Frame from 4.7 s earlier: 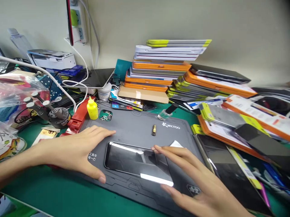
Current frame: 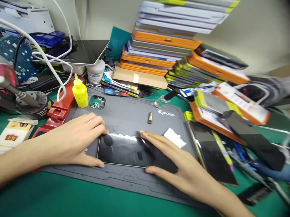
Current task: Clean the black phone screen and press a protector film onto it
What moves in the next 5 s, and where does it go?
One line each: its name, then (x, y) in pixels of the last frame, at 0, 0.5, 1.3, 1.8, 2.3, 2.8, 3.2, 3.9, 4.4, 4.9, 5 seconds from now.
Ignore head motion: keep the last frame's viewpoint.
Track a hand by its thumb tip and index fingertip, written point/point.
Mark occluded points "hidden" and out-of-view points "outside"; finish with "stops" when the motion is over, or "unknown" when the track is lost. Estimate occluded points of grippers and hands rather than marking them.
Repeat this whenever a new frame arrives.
white cleaning cloth: (174, 138) (174, 138) (142, 151) (134, 147) (136, 148) (128, 145) (125, 144) (125, 139) (122, 136) (120, 132) (123, 134)
left hand: (104, 165)/(102, 139) (104, 165)/(105, 134) (100, 162)/(104, 133) (101, 163)/(105, 133) (104, 165)/(106, 133) stops
right hand: (148, 166)/(142, 136) (170, 160)/(166, 133) (148, 169)/(143, 163) (138, 161)/(130, 158) (137, 163)/(130, 158) (128, 158)/(121, 155) (125, 156)/(120, 154) (125, 151)/(120, 149) (123, 148)/(120, 147) (120, 144)/(118, 144) (123, 145)/(120, 145)

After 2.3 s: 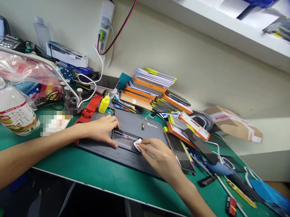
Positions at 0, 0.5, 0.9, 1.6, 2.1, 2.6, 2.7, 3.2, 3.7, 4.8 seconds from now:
white cleaning cloth: (138, 144) (132, 141) (130, 140) (131, 137) (129, 135) (127, 133) (129, 134) (125, 132) (125, 142) (148, 151)
right hand: (141, 147)/(135, 147) (135, 144)/(130, 144) (133, 143)/(129, 144) (133, 140)/(129, 140) (132, 138)/(129, 139) (130, 136)/(127, 138) (131, 137)/(129, 138) (129, 135)/(125, 135) (129, 148)/(122, 145) (152, 156)/(144, 146)

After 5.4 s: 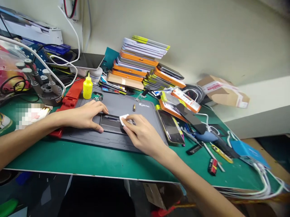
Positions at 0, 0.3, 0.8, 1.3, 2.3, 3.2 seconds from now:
white cleaning cloth: (124, 120) (125, 121) (147, 111) stops
left hand: (105, 132)/(107, 116) (104, 132)/(106, 116) (103, 134)/(106, 115) (103, 130)/(115, 110) (105, 128)/(113, 123) (100, 129)/(115, 125)
right hand: (125, 129)/(118, 123) (128, 128)/(122, 124) (151, 104)/(154, 107) (140, 121)/(136, 116) (144, 135)/(137, 131) (144, 137)/(137, 133)

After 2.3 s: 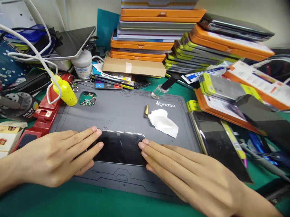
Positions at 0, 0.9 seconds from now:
left hand: (89, 156)/(102, 148) (83, 158)/(105, 151)

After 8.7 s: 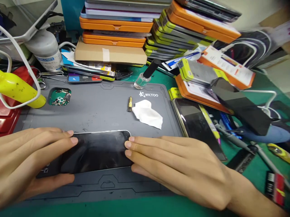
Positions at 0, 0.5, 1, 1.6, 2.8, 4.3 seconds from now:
white cleaning cloth: (148, 114) (148, 114) (142, 111) (129, 129) (70, 141) (75, 152)
right hand: (138, 165)/(127, 156) (135, 164)/(129, 146) (145, 120)/(141, 117) (134, 142)/(126, 137) (73, 165)/(63, 151) (86, 178)/(62, 160)

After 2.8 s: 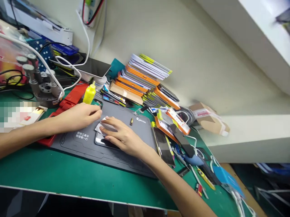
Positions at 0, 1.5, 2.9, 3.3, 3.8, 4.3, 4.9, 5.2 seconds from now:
white cleaning cloth: (103, 126) (107, 132) (117, 147) (106, 141) (115, 146) (143, 150) (137, 143) (138, 144)
left hand: (102, 113)/(91, 121) (103, 115)/(92, 120) (103, 119)/(92, 123) (103, 117)/(92, 121) (103, 119)/(91, 123) (104, 120)/(93, 124) (105, 135)/(105, 126) (106, 134)/(105, 126)
right hand: (106, 138)/(97, 131) (111, 147)/(102, 133) (123, 161)/(114, 150) (115, 153)/(98, 148) (128, 156)/(110, 151) (153, 147)/(142, 151) (135, 138)/(132, 140) (132, 138)/(133, 142)

